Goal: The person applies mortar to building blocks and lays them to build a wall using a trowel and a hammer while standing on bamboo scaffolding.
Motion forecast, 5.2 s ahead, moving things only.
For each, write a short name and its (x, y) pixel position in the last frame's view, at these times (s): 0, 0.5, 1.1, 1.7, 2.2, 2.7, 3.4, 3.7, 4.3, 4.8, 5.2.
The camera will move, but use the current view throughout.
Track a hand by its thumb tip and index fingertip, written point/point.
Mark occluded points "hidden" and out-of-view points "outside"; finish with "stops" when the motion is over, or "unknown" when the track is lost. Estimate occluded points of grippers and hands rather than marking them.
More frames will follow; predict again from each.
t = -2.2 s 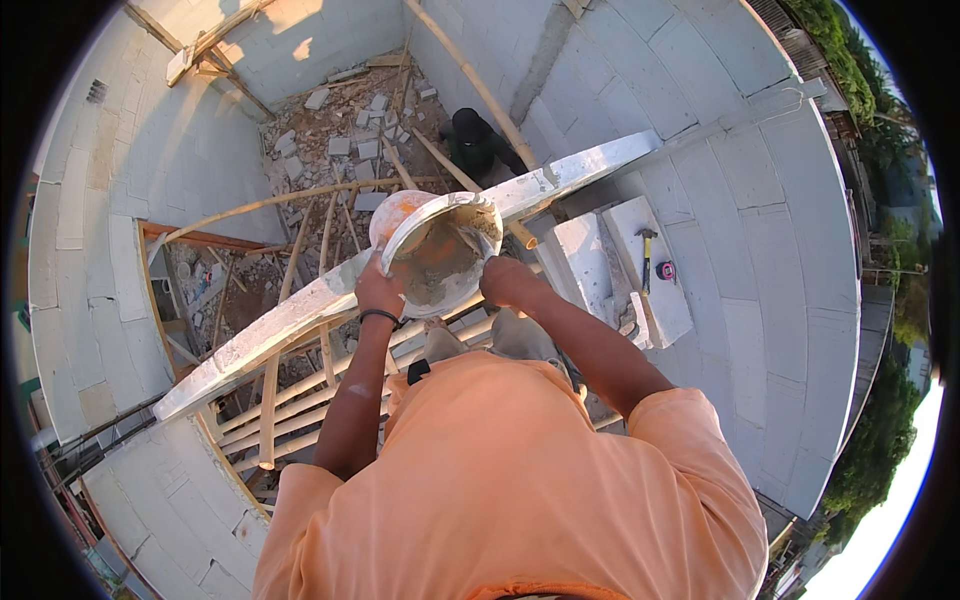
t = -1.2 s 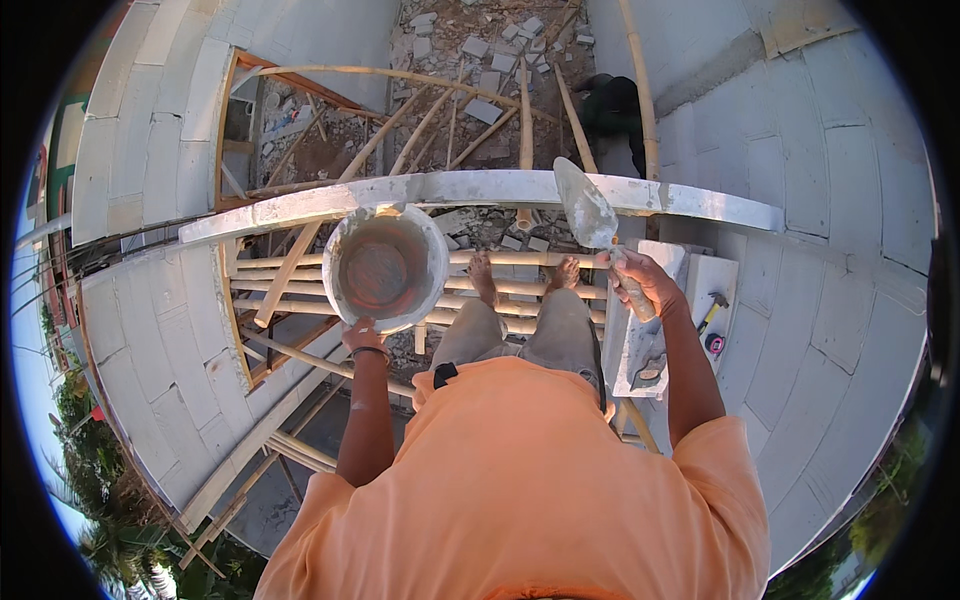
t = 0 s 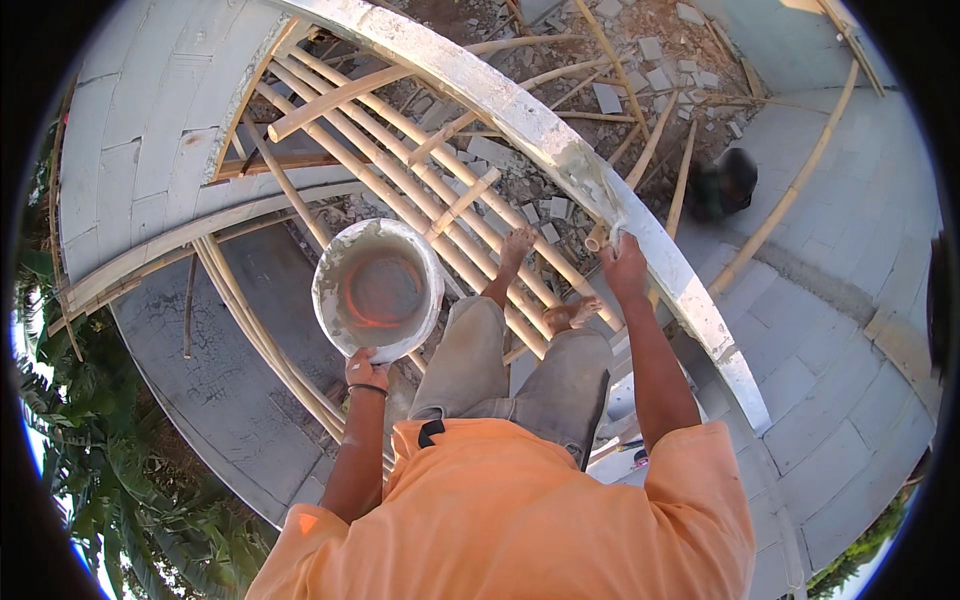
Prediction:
mortar-coated plastic bucket: (378, 289) (384, 305) (402, 277) (528, 215) (661, 328) (704, 320) (723, 347) (718, 318) (746, 326) (740, 311) (748, 297)
pointed mason's trowel: (607, 219) (603, 216) (587, 227) (597, 297) (636, 329) (684, 378) (701, 339) (694, 375) (690, 382) (694, 423) (713, 379)
left hand: (371, 351)/(364, 340) (372, 359)/(364, 347) (381, 332)/(371, 315) (461, 239)/(463, 215) (631, 290)/(666, 269) (662, 278)/(689, 252) (700, 308)/(741, 288) (672, 276)/(703, 249) (695, 298)/(724, 268) (678, 295)/(686, 262) (673, 283)/(698, 246)
right hand: (606, 245)/(619, 236) (608, 231)/(600, 240) (594, 243)/(584, 256) (592, 348)/(605, 337) (603, 351)/(599, 349) (660, 408)/(650, 393) (672, 372)/(673, 368) (678, 392)/(669, 389) (670, 410)/(668, 392) (698, 438)/(675, 426) (705, 392)/(691, 377)

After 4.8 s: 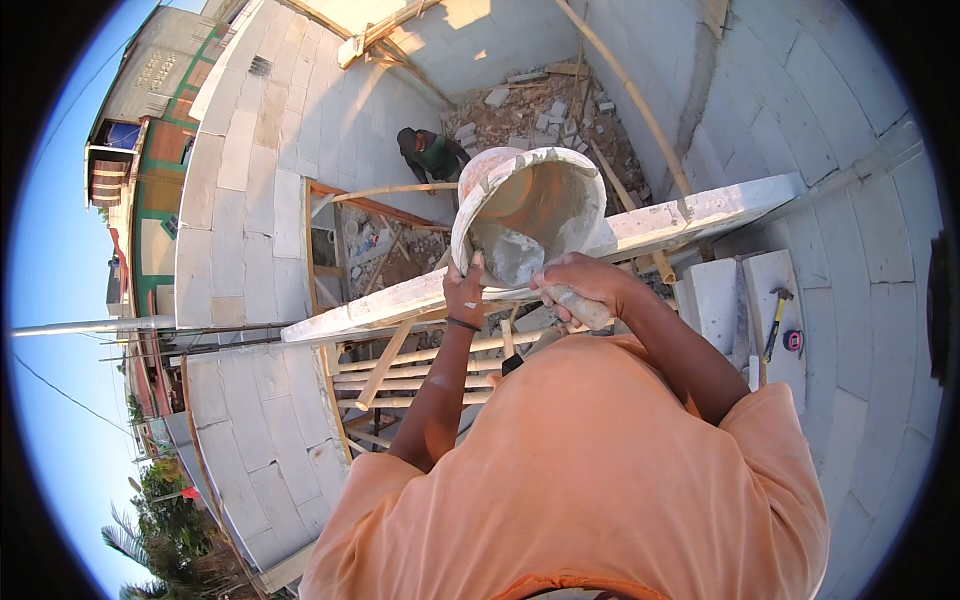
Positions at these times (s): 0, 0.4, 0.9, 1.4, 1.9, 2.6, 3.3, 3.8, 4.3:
mortar-coated plastic bucket: (528, 214) (525, 206) (501, 200) (526, 215) (531, 220) (536, 317) (536, 345) (538, 311) (558, 311)
pointed mason's trowel: (533, 274) (538, 250) (566, 216) (537, 220) (554, 261) (694, 255) (677, 284) (687, 272) (717, 247)
left hand: (479, 259)/(475, 247) (476, 259)/(469, 237) (459, 230)/(451, 202) (488, 216)/(481, 185) (477, 251)/(472, 225) (496, 348)/(491, 331) (493, 367)/(493, 350) (494, 347)/(490, 327) (520, 351)/(509, 328)
right hand: (541, 275)/(542, 289) (536, 259)/(540, 266) (570, 231)/(573, 214) (557, 250)/(552, 243) (581, 274)/(567, 278) (680, 274)/(689, 271) (663, 303)/(678, 295) (682, 285)/(685, 295) (713, 256)/(714, 272)

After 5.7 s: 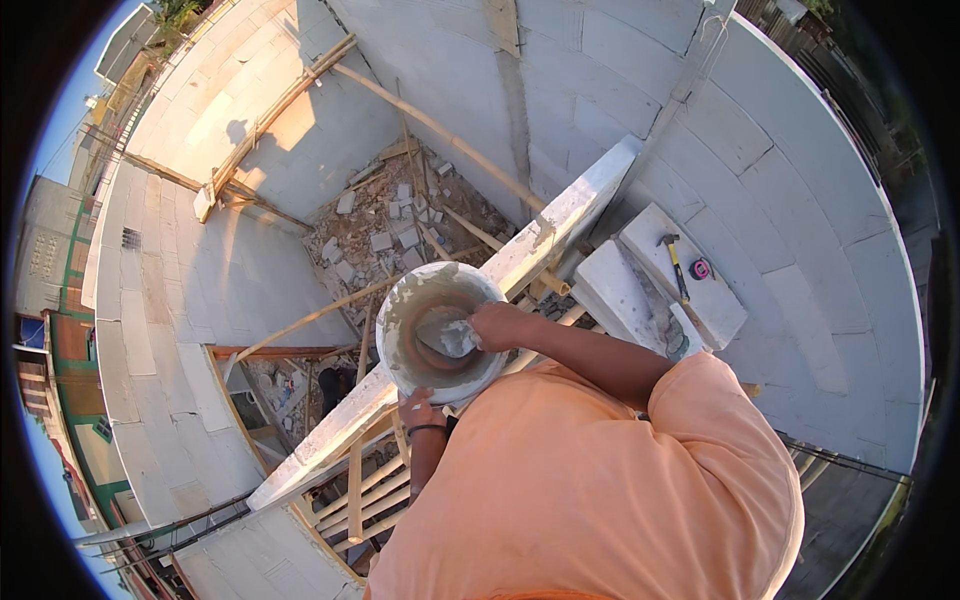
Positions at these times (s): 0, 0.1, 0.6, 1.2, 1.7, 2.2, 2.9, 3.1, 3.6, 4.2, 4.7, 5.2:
mortar-coated plastic bucket: (441, 331) (442, 341) (454, 336) (466, 241) (489, 200) (542, 202) (485, 229) (456, 247) (437, 264) (436, 279) (465, 281) (464, 271)
pointed mason's trowel: (462, 334) (460, 346) (490, 334) (468, 267) (527, 213) (546, 214) (536, 215) (524, 212) (434, 244) (440, 249) (487, 280) (494, 268)
left hand: (427, 390)/(412, 370) (426, 399)/(413, 379) (411, 370)/(406, 362) (425, 270)/(410, 262) (450, 207)/(439, 208) (513, 202)/(483, 215) (454, 271)/(432, 272) (432, 274)/(406, 269) (394, 276)/(377, 270) (399, 273)/(381, 270) (422, 273)/(407, 264) (426, 263)/(410, 251)
right hand: (486, 344)/(486, 335) (483, 358)/(481, 348) (504, 366)/(513, 344) (494, 304)/(494, 302) (542, 256)/(534, 257) (561, 259)/(548, 241) (562, 238)/(544, 226) (554, 230)/(533, 205) (490, 254)/(457, 234) (490, 260)/(458, 241) (519, 289)/(513, 279) (518, 287)/(523, 272)

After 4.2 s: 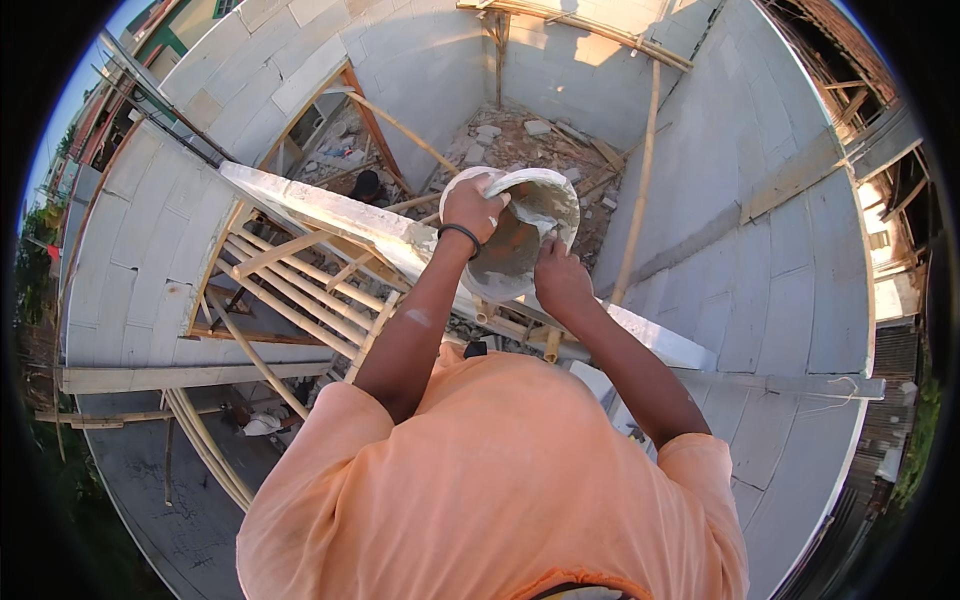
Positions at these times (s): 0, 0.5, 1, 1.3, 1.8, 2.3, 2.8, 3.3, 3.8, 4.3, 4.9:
mortar-coated plastic bucket: (513, 232) (524, 259) (533, 254) (535, 249) (532, 242) (535, 225) (537, 204) (542, 199) (536, 200) (546, 196) (555, 187)
pointed mason's trowel: (542, 225) (532, 279) (546, 281) (548, 279) (567, 261) (553, 258) (528, 219) (563, 200) (548, 212) (560, 220) (575, 205)
left hand: (504, 197)/(499, 180) (514, 218)/(515, 201) (525, 216)/(528, 198) (521, 212)/(524, 194) (505, 208)/(506, 192) (493, 202)/(493, 185) (479, 169)/(479, 153) (487, 162)/(491, 145) (492, 157)/(493, 140) (511, 161)/(511, 144) (504, 149)/(503, 131)
right hand: (552, 274)/(556, 238) (537, 310)/(544, 302) (539, 310)/(554, 309) (540, 315)/(551, 310) (557, 295)/(562, 287) (532, 282)/(542, 280) (529, 271)/(542, 241) (565, 265)/(582, 225) (567, 281)/(568, 240) (546, 268)/(568, 235) (560, 256)/(581, 230)

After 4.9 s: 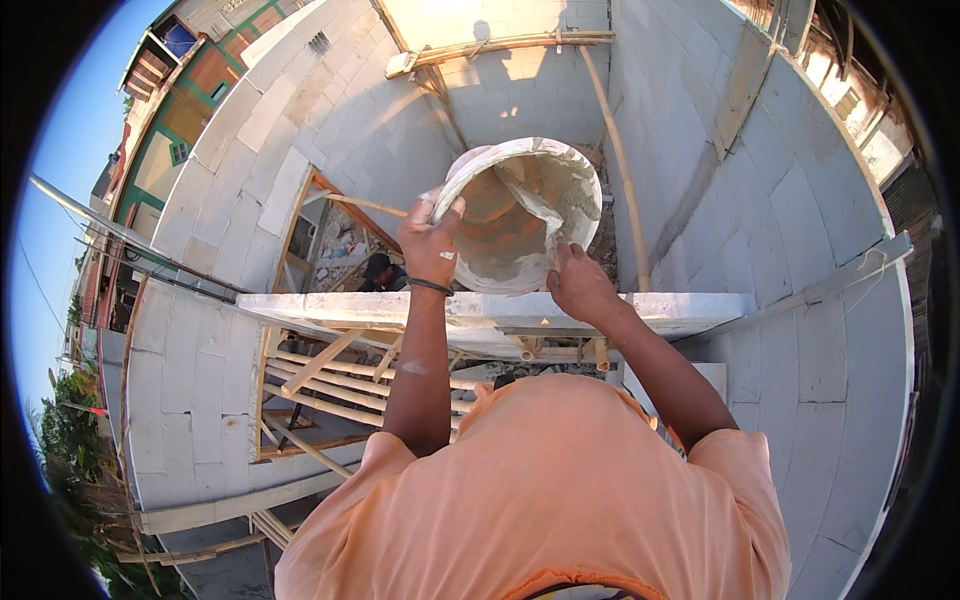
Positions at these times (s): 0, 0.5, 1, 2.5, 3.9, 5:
mortar-coated plastic bucket: (518, 214) (510, 204) (509, 202) (501, 210) (506, 277) (524, 296)
pointed mason's trowel: (547, 220) (535, 237) (548, 206) (551, 241) (530, 306) (714, 308)
left hand: (459, 202)/(453, 187) (452, 196)/(444, 182) (450, 194)/(442, 180) (456, 193)/(451, 179) (474, 245)/(475, 231) (479, 278)/(480, 266)
right hand: (554, 272)/(563, 240) (556, 287)/(558, 247) (554, 265)/(567, 226) (558, 275)/(558, 272) (559, 333)/(557, 314) (694, 310)/(690, 314)

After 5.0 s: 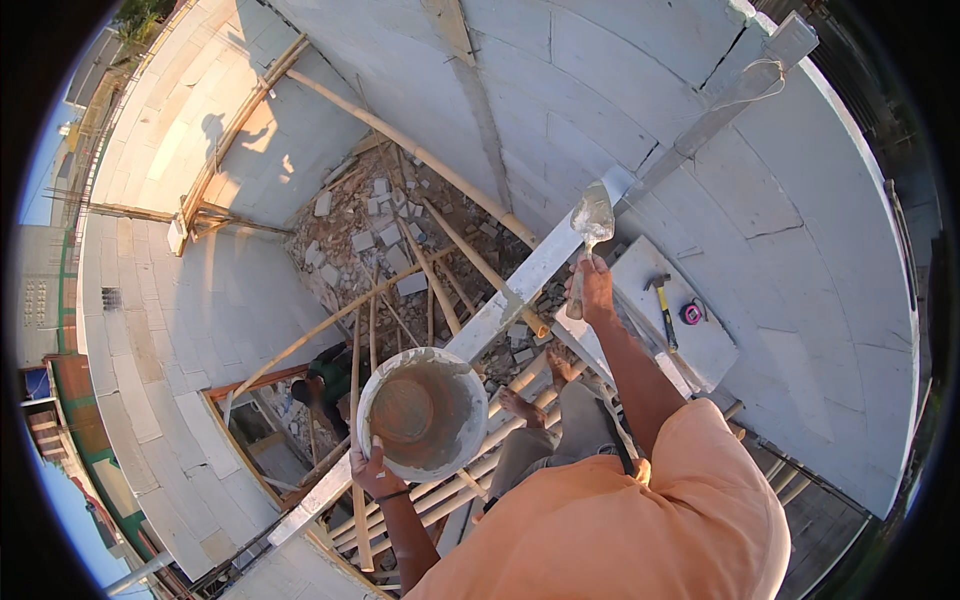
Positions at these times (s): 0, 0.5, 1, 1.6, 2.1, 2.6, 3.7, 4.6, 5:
mortar-coated plastic bucket: (422, 412) (456, 422) (474, 415) (477, 407) (479, 400) (478, 400) (479, 401) (486, 408) (462, 405)
pointed mason's trowel: (591, 237) (588, 193) (592, 158) (594, 163) (594, 168) (585, 185) (574, 183) (581, 176) (578, 286)
left hand: (377, 442)/(368, 430) (409, 448)/(401, 438) (425, 442)/(417, 436) (426, 428)/(418, 423) (427, 420)/(420, 413) (428, 422)/(420, 417) (432, 426)/(425, 420) (440, 435)/(432, 429) (425, 433)/(412, 421)
right hand: (574, 260)/(573, 263) (572, 188)/(568, 192) (582, 153)/(575, 156) (586, 159)/(576, 159) (584, 167)/(575, 168) (552, 198)/(562, 190) (541, 183)/(553, 192) (547, 177)/(552, 181) (575, 317)/(578, 313)

